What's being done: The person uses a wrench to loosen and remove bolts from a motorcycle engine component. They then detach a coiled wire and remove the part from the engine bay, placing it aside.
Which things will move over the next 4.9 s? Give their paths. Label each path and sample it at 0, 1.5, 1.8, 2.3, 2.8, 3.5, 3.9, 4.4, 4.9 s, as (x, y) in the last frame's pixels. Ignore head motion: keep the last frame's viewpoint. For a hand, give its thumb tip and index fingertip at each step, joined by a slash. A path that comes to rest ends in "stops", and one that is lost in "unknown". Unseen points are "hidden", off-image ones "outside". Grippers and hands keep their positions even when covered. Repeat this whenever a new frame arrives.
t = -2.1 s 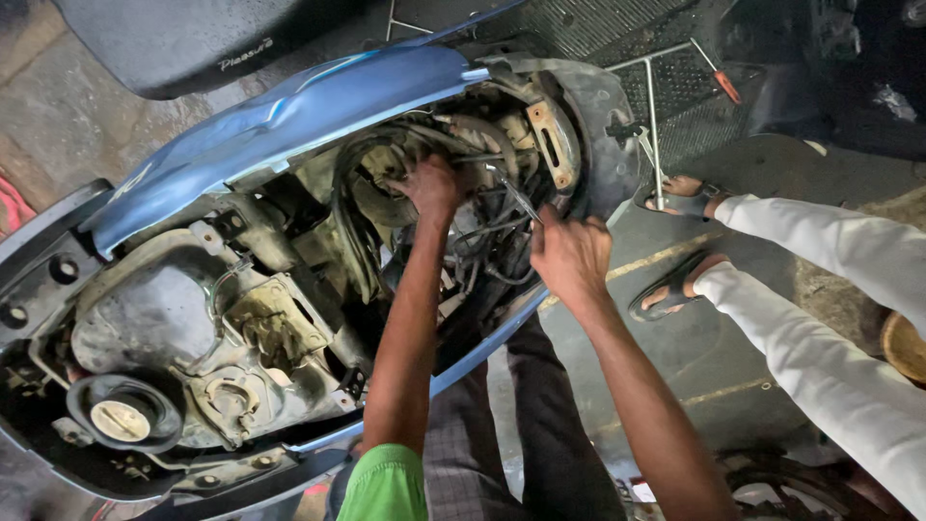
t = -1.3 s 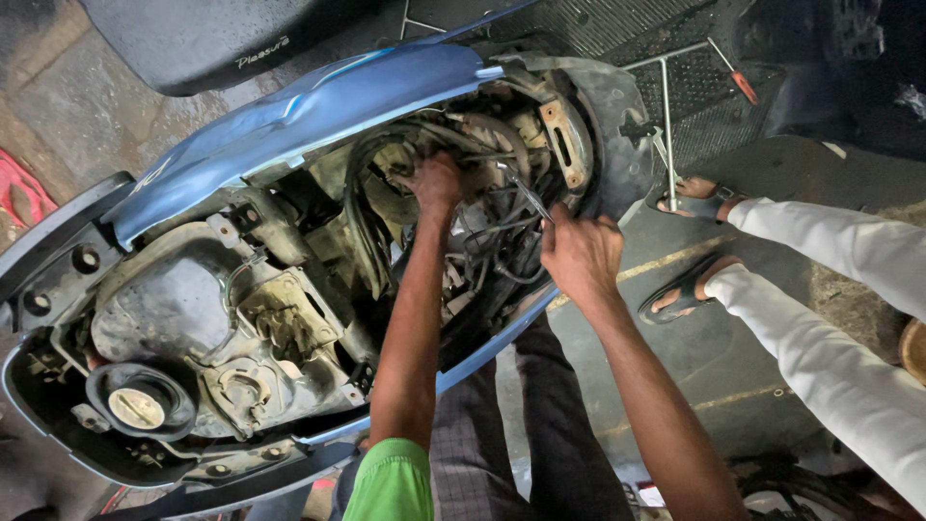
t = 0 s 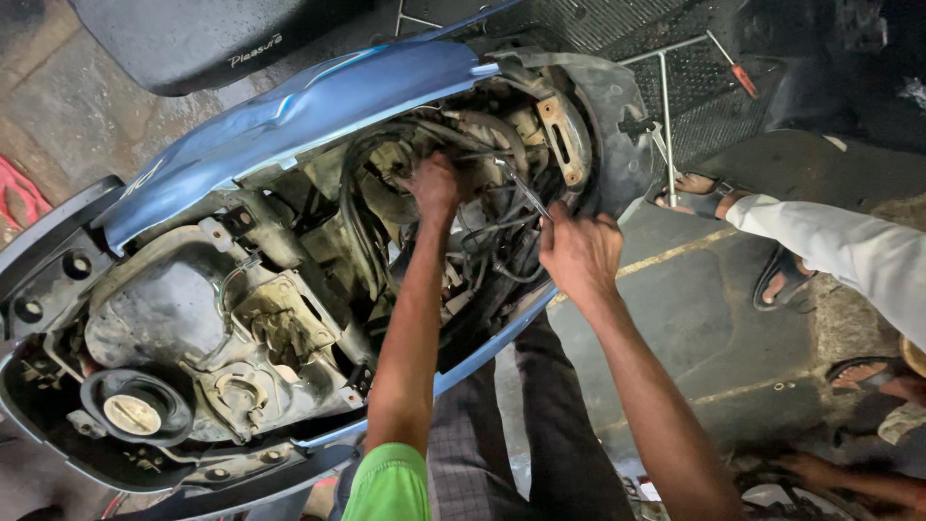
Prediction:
silver ring wrench: (530, 194) (529, 197) (528, 195) (528, 196) (528, 196) (534, 208) (532, 205) (529, 202) (504, 214)
left hand: (444, 151)/(445, 159) (445, 140)/(456, 127) (474, 159)/(461, 132) (457, 154)/(455, 151) (455, 156)/(456, 140) (515, 156)/(522, 149) (709, 98)/(685, 58) (266, 143)/(221, 106) (242, 127)/(237, 143)
right hand: (547, 220)/(556, 221) (544, 220)/(556, 222) (544, 222)/(555, 222) (544, 220)/(557, 225) (541, 221)/(555, 227) (539, 222)/(549, 225) (531, 227)/(542, 229) (544, 224)/(554, 224) (505, 226)/(526, 213)

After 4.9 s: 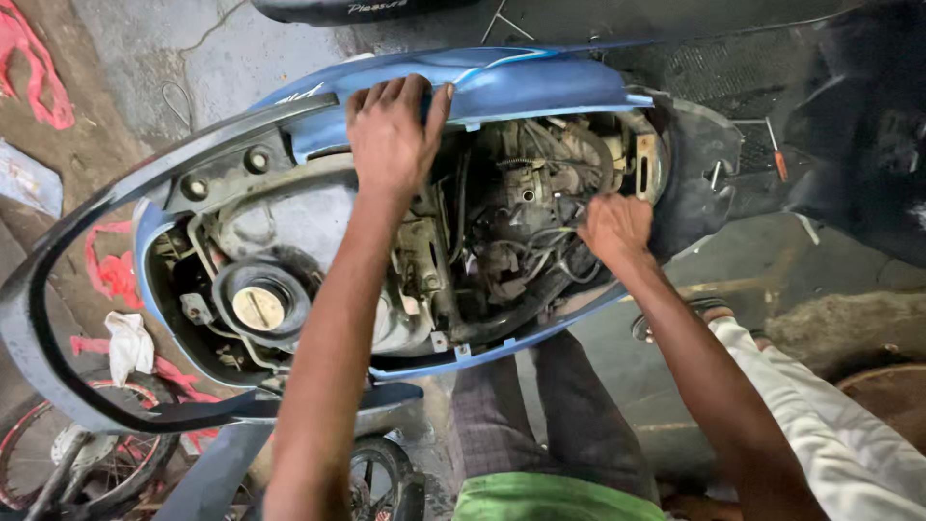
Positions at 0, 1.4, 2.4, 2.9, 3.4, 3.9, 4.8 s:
silver ring wrench: (582, 220) (593, 216) (573, 208) (588, 189) (570, 211) (574, 206) (577, 216)
right hand: (580, 230)/(602, 224) (596, 220)/(604, 222) (562, 215)/(569, 207) (565, 185)/(571, 186) (559, 226)/(568, 230) (563, 222)/(575, 213) (563, 230)/(570, 221)

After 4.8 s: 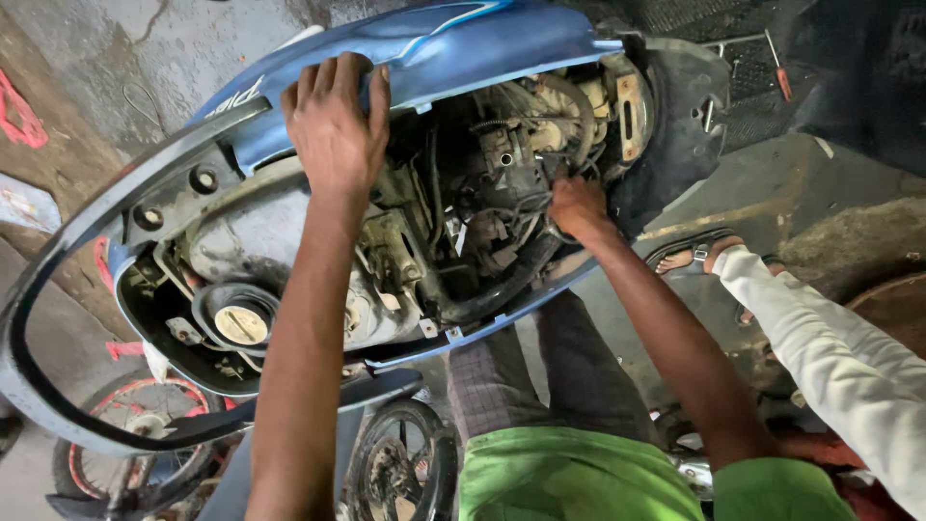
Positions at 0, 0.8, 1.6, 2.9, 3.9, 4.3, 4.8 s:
silver ring wrench: (560, 177) (578, 135) (558, 165) (558, 159) (586, 174) stops
left hand: (382, 68)/(365, 75) (390, 74)/(371, 69) (389, 74)/(370, 72) (385, 74)/(367, 74) (561, 160)/(558, 150) (557, 157)/(552, 149) (594, 123)/(610, 125)
right hand: (547, 194)/(554, 182) (530, 149)/(540, 147) (556, 179)/(559, 173) (543, 161)/(549, 159) (589, 197)/(590, 191) stops

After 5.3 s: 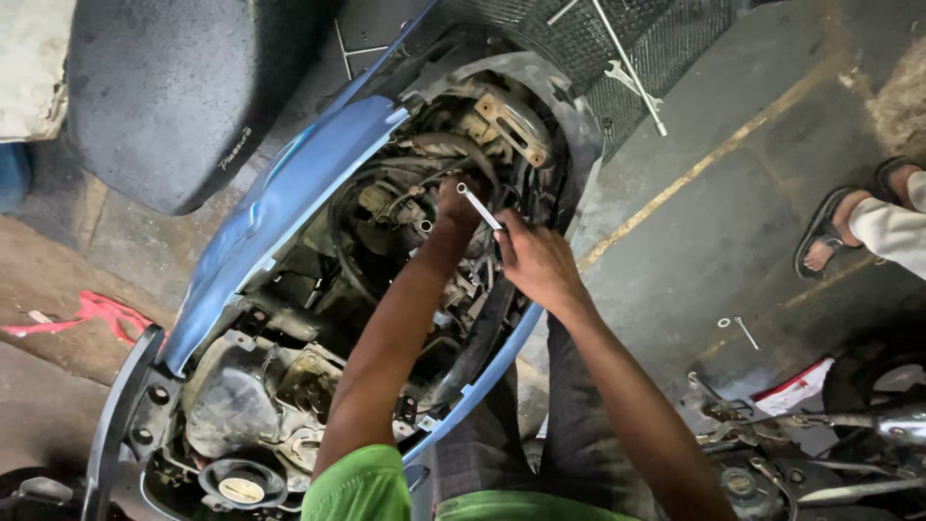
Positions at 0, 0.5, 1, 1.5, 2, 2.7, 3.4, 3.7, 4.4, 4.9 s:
silver ring wrench: (485, 213) (483, 212) (484, 213) (481, 214) (482, 214) (479, 214) (479, 212) (480, 213) (660, 142) (581, 97)
left hand: (483, 184)/(481, 187) (485, 156)/(493, 162) (460, 153)/(468, 154) (454, 147)/(462, 160) (488, 193)/(483, 199) (487, 177)/(488, 183) (490, 185)/(490, 184) (486, 191)/(481, 195) (412, 195)/(396, 199) (401, 230)/(410, 221)
right hand: (500, 233)/(503, 222) (499, 233)/(500, 222) (499, 233)/(501, 221) (498, 233)/(500, 221) (501, 235)/(501, 223) (499, 233)/(500, 222) (500, 233)/(501, 222) (499, 232)/(501, 222) (662, 97)/(664, 102) (485, 154)/(493, 146)

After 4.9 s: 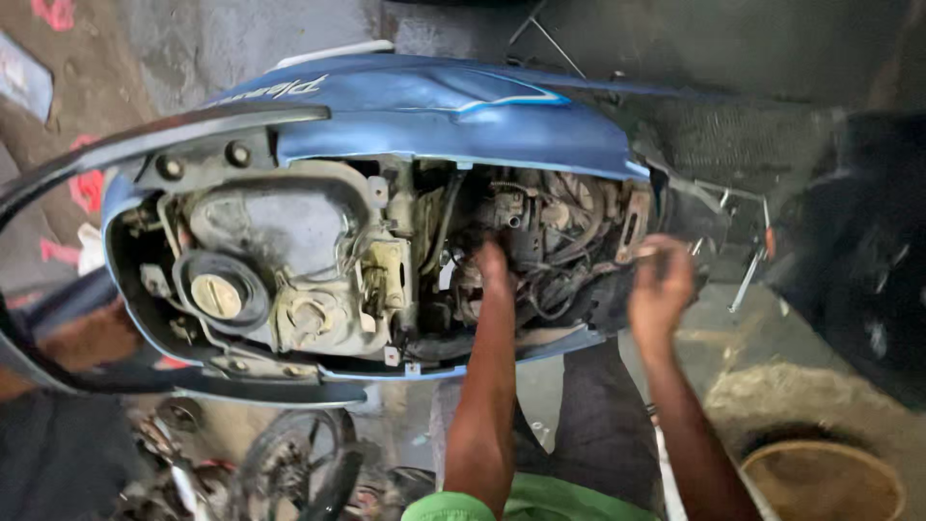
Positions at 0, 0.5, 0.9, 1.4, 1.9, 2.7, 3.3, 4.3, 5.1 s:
left hand: (496, 206)/(497, 201) (527, 211)/(537, 218) (531, 219)/(491, 209) (530, 228)/(512, 220) (546, 219)/(548, 216) (545, 221)/(533, 231) (556, 214)/(536, 224) (537, 221)/(524, 207) (546, 210)/(530, 218)
right hand: (646, 244)/(649, 243) (529, 215)/(530, 214) (527, 213)/(531, 213) (532, 211)/(530, 216) (548, 227)/(543, 217) (562, 240)/(559, 230) (577, 178)/(584, 160) (590, 181)/(602, 152) (591, 178)/(598, 160)

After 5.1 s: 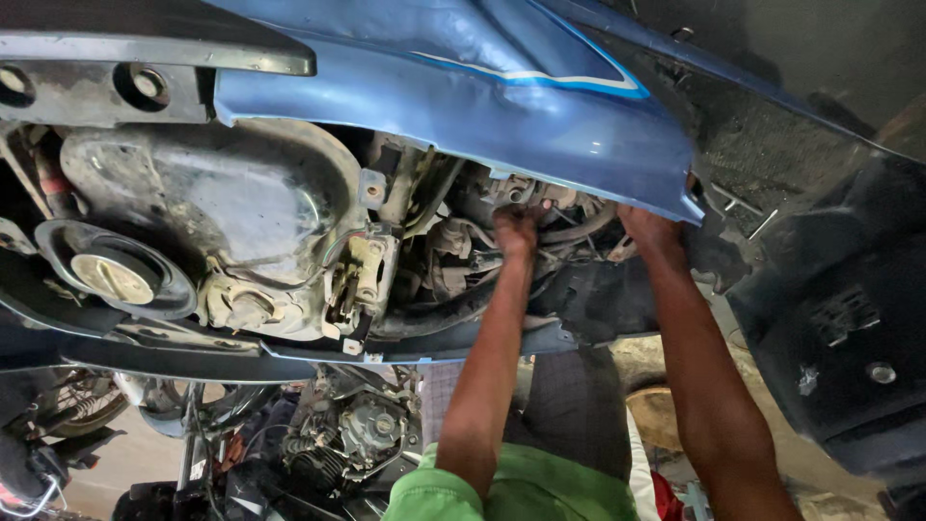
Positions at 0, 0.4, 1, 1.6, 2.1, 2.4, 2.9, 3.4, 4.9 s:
left hand: (552, 184)/(532, 188) (551, 192)/(526, 207) (548, 184)/(522, 187) (552, 197)/(532, 187) (536, 207)/(533, 192) (552, 187)/(540, 208) (552, 193)/(542, 200) (552, 195)/(541, 192) (550, 188)/(544, 192)
right hand: (616, 164)/(630, 142) (614, 166)/(629, 142) (615, 170)/(629, 149) (609, 164)/(627, 143) (613, 162)/(631, 142) (612, 162)/(650, 130) stops

